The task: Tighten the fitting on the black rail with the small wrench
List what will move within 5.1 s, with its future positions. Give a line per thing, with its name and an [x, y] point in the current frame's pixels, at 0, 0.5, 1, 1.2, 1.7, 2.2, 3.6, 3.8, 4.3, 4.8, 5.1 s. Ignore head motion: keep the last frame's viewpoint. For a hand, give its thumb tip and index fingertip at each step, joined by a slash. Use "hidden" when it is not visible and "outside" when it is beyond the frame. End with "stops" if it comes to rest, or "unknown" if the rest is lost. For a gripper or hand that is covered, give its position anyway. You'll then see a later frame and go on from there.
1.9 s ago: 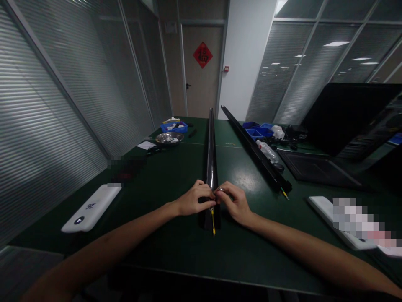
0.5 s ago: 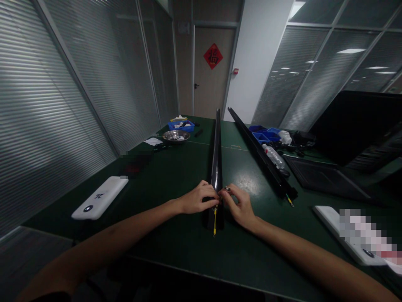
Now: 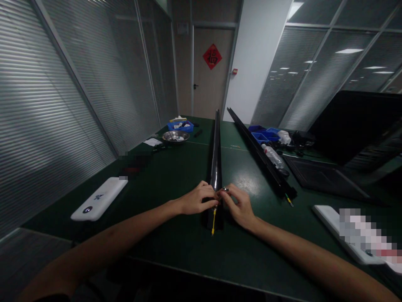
left hand: [219, 204]/[218, 207] [219, 205]/[217, 207] [218, 204]/[218, 207] [218, 206]/[218, 207] [218, 204]/[217, 208] [218, 205]/[218, 207] [217, 203]/[218, 207] [216, 204]/[217, 207] [216, 203]/[218, 205] [213, 187]/[213, 189] [213, 192]/[212, 194]

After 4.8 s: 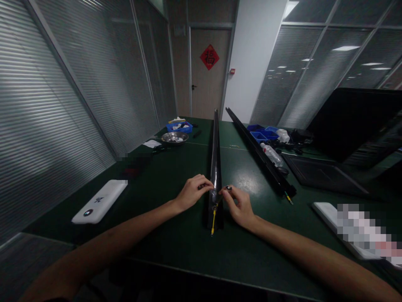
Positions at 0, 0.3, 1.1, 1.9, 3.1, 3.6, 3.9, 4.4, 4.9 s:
left hand: [213, 187]/[213, 189] [213, 192]/[212, 194] [212, 204]/[210, 207] stops

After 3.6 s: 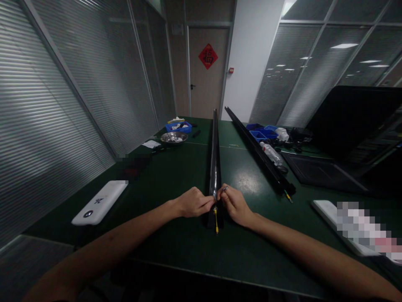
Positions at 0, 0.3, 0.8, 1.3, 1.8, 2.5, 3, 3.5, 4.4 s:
small metal wrench: [224, 190] [223, 190] [222, 190] [223, 191] [223, 192] [221, 201] [227, 190] [226, 189] [223, 189]
right hand: [222, 194]/[219, 202] [221, 194]/[217, 200] [220, 194]/[217, 200] [219, 195]/[217, 200] [219, 197]/[215, 203] [216, 208]/[216, 213] [223, 195]/[219, 200] stops

